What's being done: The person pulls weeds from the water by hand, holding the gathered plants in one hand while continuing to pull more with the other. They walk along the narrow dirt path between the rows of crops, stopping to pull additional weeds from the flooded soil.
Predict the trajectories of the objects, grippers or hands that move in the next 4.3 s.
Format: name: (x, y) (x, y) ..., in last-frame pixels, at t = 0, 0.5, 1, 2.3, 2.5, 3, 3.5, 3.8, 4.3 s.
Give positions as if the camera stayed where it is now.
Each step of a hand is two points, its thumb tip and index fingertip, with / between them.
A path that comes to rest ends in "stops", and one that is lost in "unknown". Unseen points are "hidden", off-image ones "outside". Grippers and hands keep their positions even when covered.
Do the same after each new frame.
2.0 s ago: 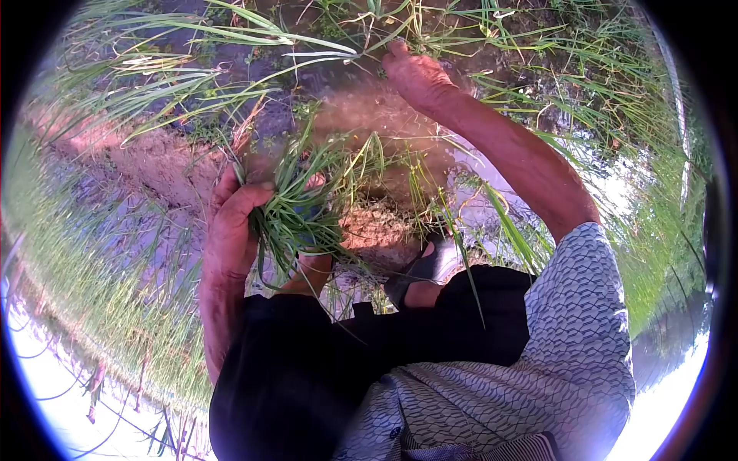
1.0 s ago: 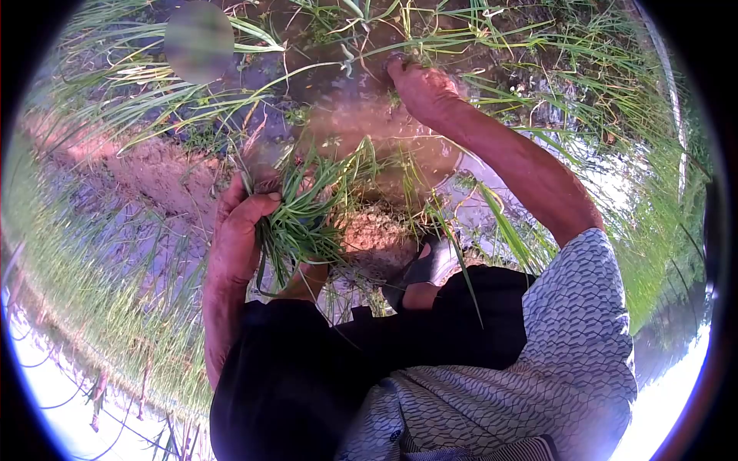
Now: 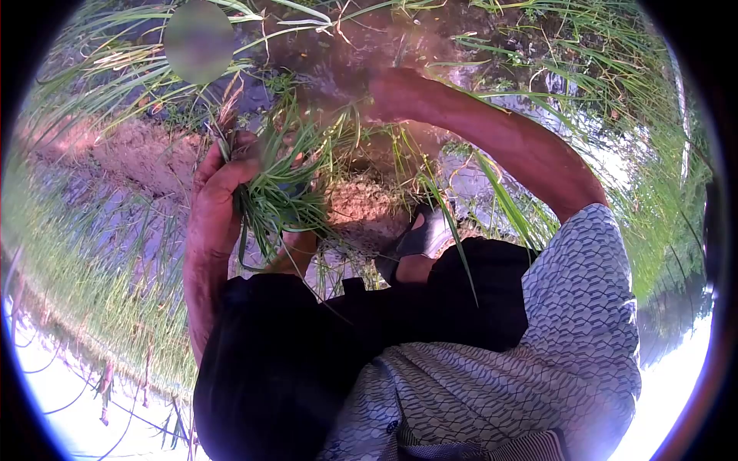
large bundle of green weeds: (272, 189) (275, 190) (272, 191) (290, 187) (291, 189) (292, 191) (288, 191) (293, 194) (268, 207)
small clump of leafy weeds: hidden hidden (383, 114) (434, 141) (432, 144) (426, 153) (431, 144) hidden hidden
left hand: (248, 166)/(252, 140) (249, 165)/(252, 141) (247, 168)/(250, 143) (265, 158)/(270, 135) (266, 160)/(272, 134) (270, 160)/(274, 135) (267, 163)/(273, 135) (280, 164)/(280, 137) (246, 179)/(252, 141)
right hand: (383, 105)/(386, 103) (394, 117)/(398, 112) (393, 125)/(394, 120) (456, 161)/(455, 154) (452, 160)/(450, 157) (428, 172)/(446, 171) (437, 167)/(439, 163) (492, 150)/(484, 131) (468, 128)/(470, 115)

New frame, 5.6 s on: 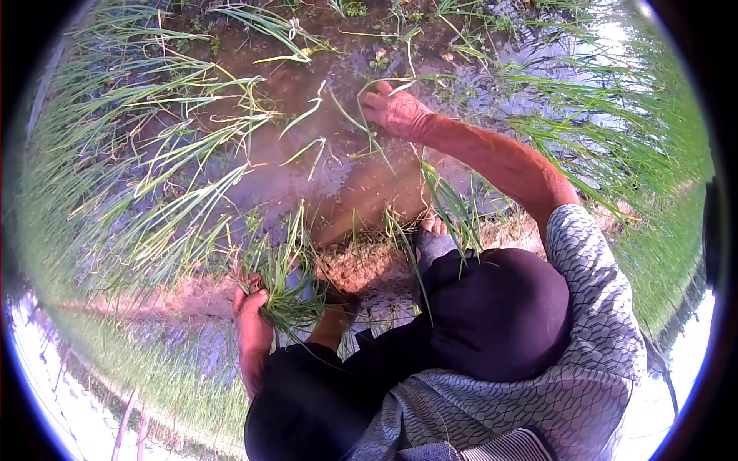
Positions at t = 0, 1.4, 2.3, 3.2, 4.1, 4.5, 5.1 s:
large bundle of green weeds: (284, 300) (284, 295) (282, 293) (291, 287) stops
small clump of leafy weeds: hidden (377, 97) (373, 59) (402, 139) (430, 109) (430, 110) (464, 82)
left hand: (262, 294)/(258, 275) (260, 288)/(257, 270) (263, 288)/(260, 268) (267, 279)/(268, 259) stops
right hand: (380, 119)/(361, 111) (392, 105)/(387, 85) (388, 68)/(386, 57) (415, 155)/(414, 134) (450, 116)/(445, 94) (443, 118)/(443, 101) (476, 89)/(479, 71)

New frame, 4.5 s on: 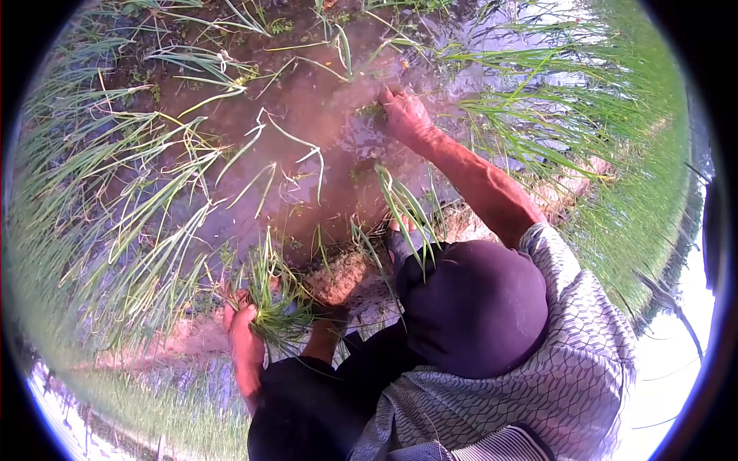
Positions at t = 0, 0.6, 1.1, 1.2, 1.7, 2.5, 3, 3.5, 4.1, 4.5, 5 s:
large bundle of green weeds: (272, 313) (272, 312) (274, 313) (274, 311) (275, 311) (277, 313) (276, 315) (271, 316) (229, 266) (219, 266) (170, 299)
small clump of leafy weeds: (372, 113) (402, 77) (398, 79) (383, 91) (407, 78) (406, 54) (392, 39) (403, 26) (315, 79) (167, 207) hidden
left hand: (248, 308)/(245, 289) (249, 309)/(243, 289) (252, 307)/(246, 287) (250, 306)/(244, 286) (250, 307)/(243, 289) (255, 307)/(249, 287) (254, 310)/(246, 292) (249, 314)/(243, 293) (211, 276)/(182, 227) (193, 223)/(173, 194) (126, 278)/(131, 271)
right hand: (387, 118)/(384, 101) (415, 81)/(415, 62) (413, 90)/(415, 88) (403, 103)/(402, 89) (422, 92)/(420, 88) (419, 63)/(409, 45) (394, 40)/(386, 27) (418, 24)/(419, 20) (315, 123)/(322, 103) (217, 263)/(205, 239) (467, 161)/(466, 154)

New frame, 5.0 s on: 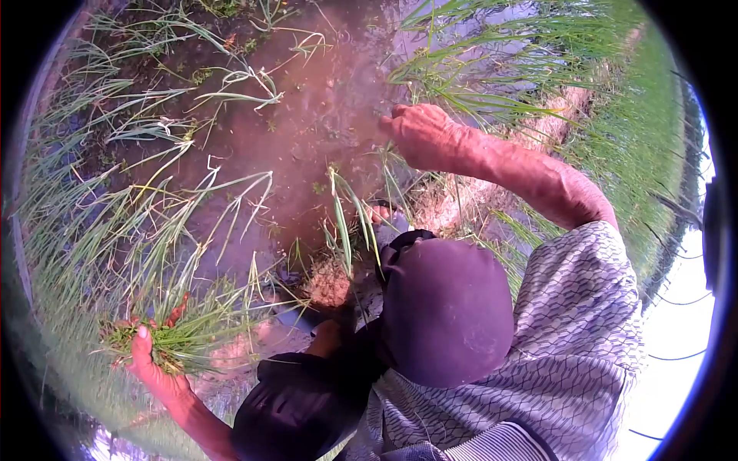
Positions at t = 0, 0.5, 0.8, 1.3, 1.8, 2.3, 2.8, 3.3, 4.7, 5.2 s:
large bundle of green weeds: (173, 338) (199, 329) (203, 332) (208, 325) (209, 330) (213, 329) (216, 328) (221, 320) (226, 324) (231, 322)
small tuft of grassy weeds: hidden hidden hidden (399, 103) (408, 79) (397, 85) (401, 89) (406, 92) (417, 128) (399, 139)
left hand: (136, 331)/(140, 324) (177, 318)/(155, 318) (183, 322)/(159, 320) (191, 318)/(164, 304) (192, 320)/(164, 306) (194, 317)/(165, 306) (198, 315)/(176, 311) (204, 307)/(178, 292) (212, 316)/(188, 292) (221, 312)/(193, 287)
right hand: (406, 138)/(403, 132) (398, 99)/(399, 89) (397, 94)/(397, 90) (415, 105)/(414, 102) (419, 88)/(423, 73) (398, 88)/(403, 86) (410, 115)/(403, 112) (407, 103)/(415, 95) (424, 141)/(423, 132) (418, 145)/(417, 141)

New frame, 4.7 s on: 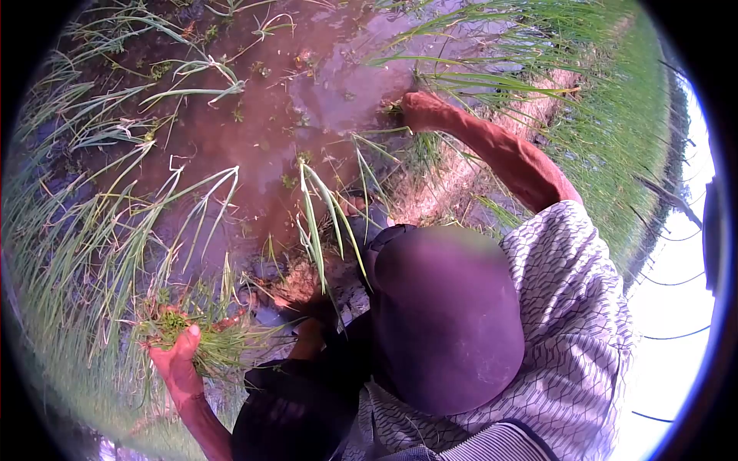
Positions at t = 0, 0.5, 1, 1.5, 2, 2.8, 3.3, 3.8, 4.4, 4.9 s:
large bundle of green weeds: (205, 337) (210, 334) (208, 341) (208, 343) (212, 340) (136, 331) (145, 414) (160, 403) (168, 401) (171, 402)
small tuft of grassy weeds: (394, 111) (375, 124) (404, 96) (405, 99) (403, 93) (144, 350) hidden hidden hidden hidden
left hand: (190, 331)/(163, 306) (198, 327)/(168, 301) (193, 331)/(167, 305) (196, 335)/(168, 306) (204, 334)/(176, 308) (93, 326)/(90, 299) (115, 419)/(108, 413) (136, 411)/(120, 399) (141, 410)/(133, 399) (139, 404)/(132, 396)
right hand: (403, 125)/(400, 115) (396, 129)/(395, 125) (420, 102)/(421, 90) (423, 105)/(425, 102) (410, 104)/(424, 96) (139, 398)/(130, 317) (391, 130)/(375, 118) (369, 132)/(356, 125) (361, 159)/(341, 158) (353, 157)/(348, 147)

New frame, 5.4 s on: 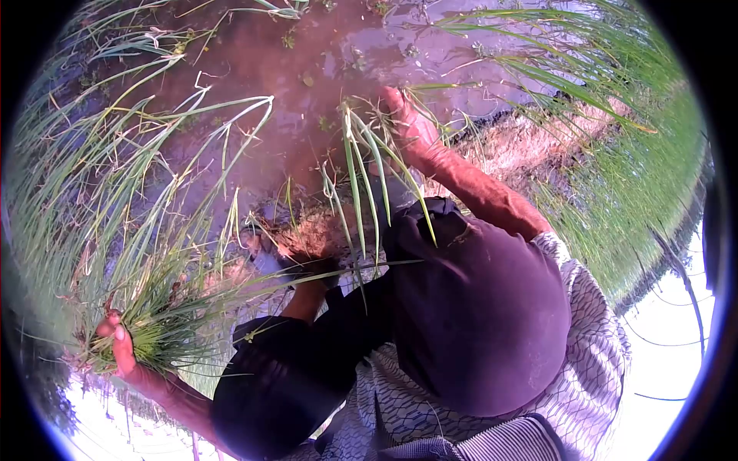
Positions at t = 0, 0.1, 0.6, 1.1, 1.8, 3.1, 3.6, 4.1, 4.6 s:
large bundle of green weeds: (148, 334) (148, 335) (153, 336) (154, 339) (157, 342) (166, 338) stops
small clump of thin muddy weeds: (381, 115) (376, 113) (353, 104) (363, 115) hidden (384, 37) (365, 52) (321, 70) (322, 19)
left hand: (113, 331)/(106, 324) (112, 331)/(105, 322) (120, 331)/(113, 327) (124, 333)/(113, 331) (125, 337)/(106, 332) (143, 332)/(119, 330) stops
right hand: (386, 121)/(380, 95) (368, 122)/(366, 94) (357, 115)/(347, 98) (366, 143)/(351, 128) (337, 142)/(335, 134) (378, 55)/(373, 40) (371, 55)/(364, 40) (339, 71)/(319, 51) (332, 15)/outside

